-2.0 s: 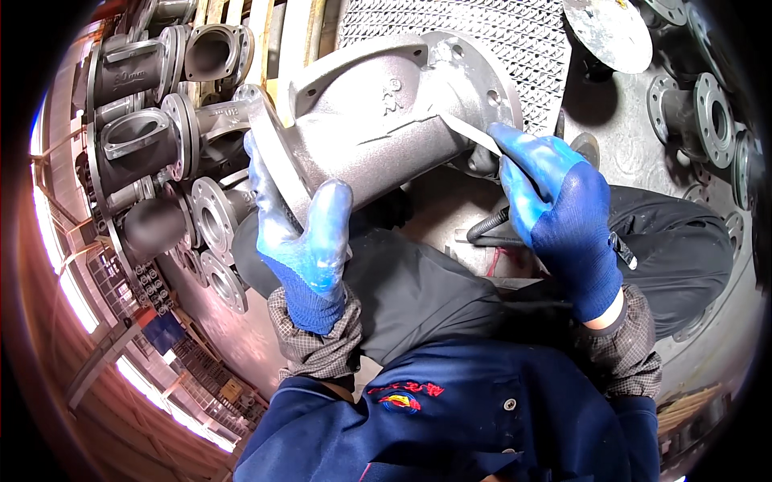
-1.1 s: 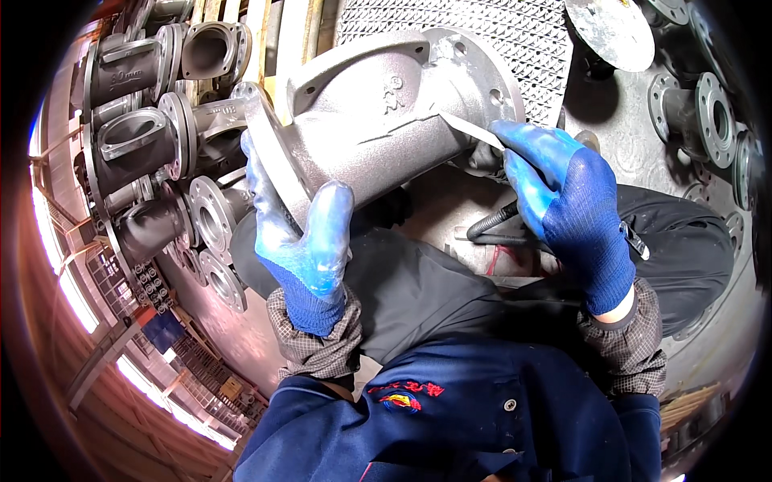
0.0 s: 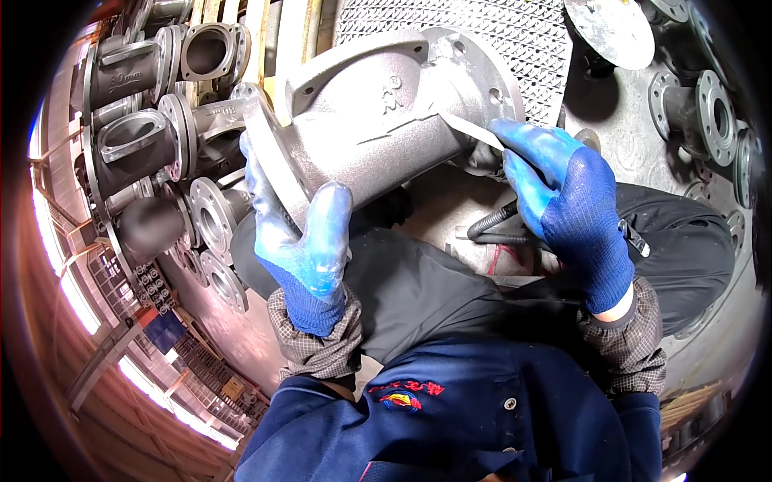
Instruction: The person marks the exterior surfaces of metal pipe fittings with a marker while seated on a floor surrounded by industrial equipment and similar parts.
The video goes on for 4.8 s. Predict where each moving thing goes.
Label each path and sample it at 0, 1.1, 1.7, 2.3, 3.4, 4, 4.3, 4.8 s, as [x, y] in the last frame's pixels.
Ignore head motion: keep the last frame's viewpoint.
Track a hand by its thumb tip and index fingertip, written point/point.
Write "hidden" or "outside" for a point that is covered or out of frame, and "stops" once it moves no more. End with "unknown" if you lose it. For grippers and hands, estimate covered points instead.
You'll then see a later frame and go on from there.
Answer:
thin flat metal scraper: [486, 135] [489, 121] [483, 122] [484, 122] [462, 147] stops
right hand: [516, 154]/[504, 132] [535, 154]/[506, 112] [523, 152]/[499, 116] [523, 151]/[500, 116] [484, 175]/[471, 145] stops

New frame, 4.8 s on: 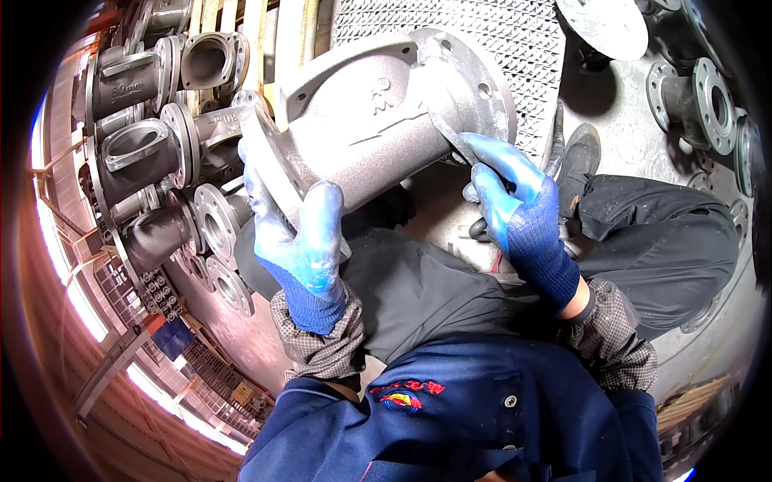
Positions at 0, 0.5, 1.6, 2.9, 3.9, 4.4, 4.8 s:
thin flat metal scraper: [461, 146] [463, 146] [506, 112] [458, 130] stops
left hand: [323, 187]/[256, 154] [320, 189]/[259, 154] [330, 190]/[263, 149] [338, 179]/[264, 141] [339, 179]/[265, 143] unknown
right hand: [479, 171]/[465, 141] [479, 170]/[467, 141] [524, 138]/[511, 99] [493, 170]/[470, 132] [508, 173]/[478, 132] [507, 152]/[479, 116] [507, 160]/[478, 124]

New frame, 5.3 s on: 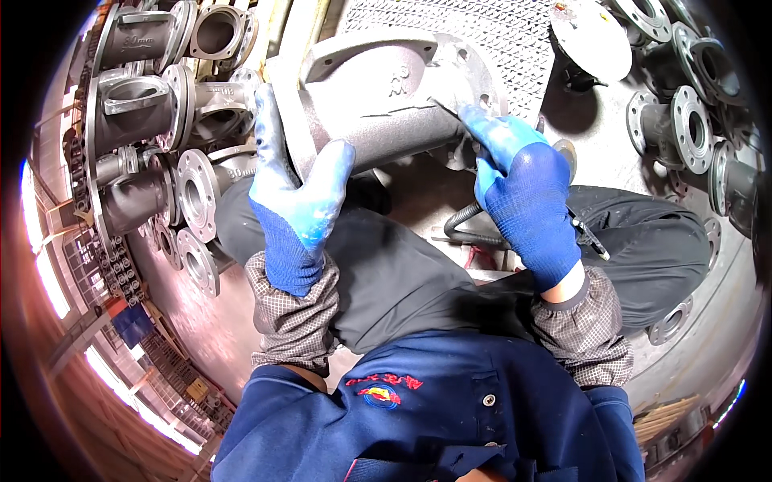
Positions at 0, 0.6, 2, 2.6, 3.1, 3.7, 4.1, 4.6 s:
gray flanged metal pipe fitting: [384, 104] [385, 106] [371, 92] [367, 110] [374, 120] [368, 121] [381, 115] [391, 98]
thin flat metal scraper: [455, 114] [522, 87] [511, 66] [470, 204] [491, 148] [494, 152] [497, 155] [501, 154]
left hand: [336, 145]/[270, 100] [333, 144]/[271, 103] [318, 109]/[263, 79] [305, 146]/[278, 105] [281, 159]/[272, 102] [273, 140]/[264, 106] [298, 147]/[272, 105] [353, 113]/[308, 59]
right hand: [495, 152]/[470, 115] [541, 122]/[536, 79] [510, 83]/[512, 56] [477, 121]/[470, 100] [493, 97]/[485, 77] [487, 96]/[485, 74] [502, 90]/[497, 72] [501, 95]/[497, 80]

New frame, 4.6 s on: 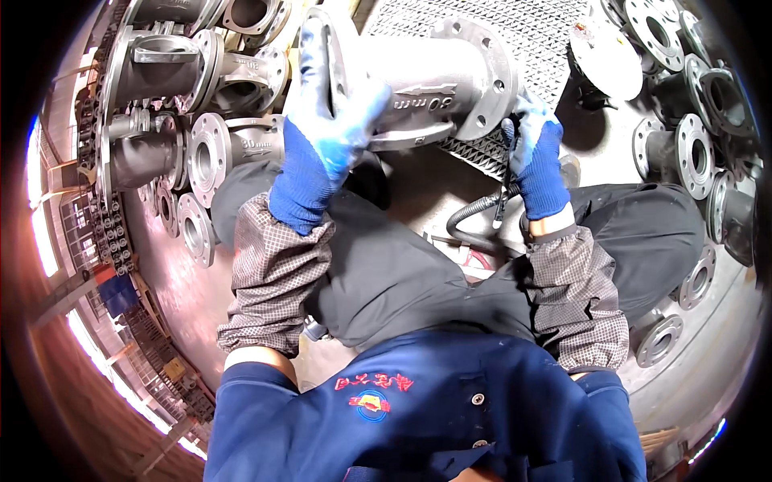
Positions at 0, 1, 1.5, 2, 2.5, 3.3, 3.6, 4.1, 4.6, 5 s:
gray flanged metal pipe fitting: [413, 87] [399, 98] [416, 77] [419, 74] [417, 77] [401, 82] stops
thin flat metal scraper: [509, 157] [536, 106] [606, 97] [600, 86] [600, 87] [466, 93] [461, 91] stops
left hand: [379, 91]/[345, 36] [303, 89]/[311, 61] [345, 77]/[326, 35] [342, 67]/[327, 34] [350, 67]/[339, 35] [329, 80]/[321, 49] [328, 85]/[325, 52] [327, 95]/[325, 54] stops
right hand: [515, 101]/[512, 87] [534, 104]/[527, 80] [612, 112]/[605, 89] [609, 103]/[601, 84] [614, 100]/[606, 83] [509, 134]/[488, 87] [507, 131]/[482, 84] [505, 131]/[479, 83] [502, 133]/[478, 91] [499, 133]/[476, 94]

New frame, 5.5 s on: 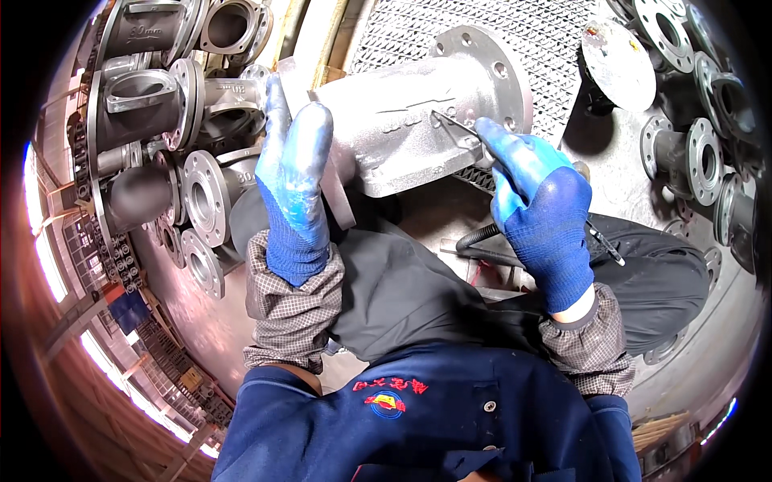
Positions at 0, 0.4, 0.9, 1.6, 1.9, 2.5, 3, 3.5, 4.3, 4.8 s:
thin flat metal scraper: [467, 128] [505, 114] [507, 114] [594, 156] [568, 127] [476, 132] [439, 121] [447, 121] [445, 119] [453, 111]
left hand: [324, 137]/[328, 105] [325, 138]/[325, 104] [326, 135]/[327, 99] [329, 134]/[332, 98] [326, 130]/[330, 105] [346, 128]/[335, 94] [356, 131]/[343, 93] [353, 124]/[306, 77] [355, 123]/[326, 76] [357, 125]/[316, 76]
right hand: [511, 167]/[488, 124] [496, 116]/[513, 60] [477, 112]/[520, 33] [459, 87]/[497, 9] [577, 136]/[564, 103] [521, 186]/[494, 132] [504, 166]/[462, 115] [511, 171]/[469, 113] [504, 166]/[467, 116] [517, 154]/[475, 105]

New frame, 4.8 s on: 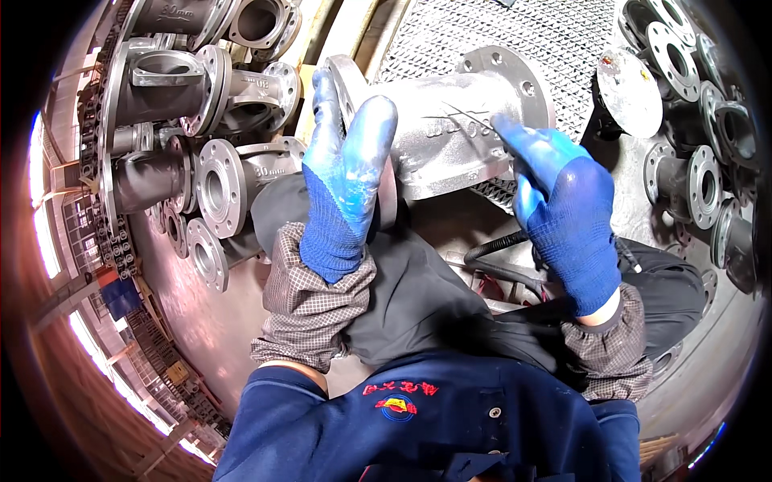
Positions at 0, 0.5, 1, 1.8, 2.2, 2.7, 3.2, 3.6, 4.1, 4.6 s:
gray flanged metal pipe fitting: [442, 129] [440, 130] [442, 129] [438, 130] [425, 125] [440, 163] [423, 139] [414, 135] [434, 145] [451, 157]
thin flat metal scraper: [484, 124] [475, 120] [481, 132] [582, 125] [525, 186] [549, 188] [546, 158] [583, 157] [575, 169] hidden
air grinder with black hose: [497, 243] [497, 243] [497, 243] [497, 243] [497, 243] [497, 243] [497, 243] [497, 243] [497, 243] [565, 232]
left hand: [393, 127]/[363, 75] [390, 133]/[365, 86] [397, 127]/[336, 66] [362, 130]/[364, 83] [341, 118]/[340, 92] [341, 124]/[341, 90] [343, 105]/[346, 67] [308, 79]/[330, 64] [345, 112]/[353, 69] [345, 139]/[359, 66]
right hand: [537, 169]/[505, 121] [536, 153]/[493, 116] [532, 167]/[501, 124] [584, 145]/[576, 125] [533, 142]/[528, 127] [542, 160]/[547, 134] [558, 110]/[543, 95] [594, 119]/[579, 110] [558, 173]/[548, 180] [526, 228]/[535, 176]

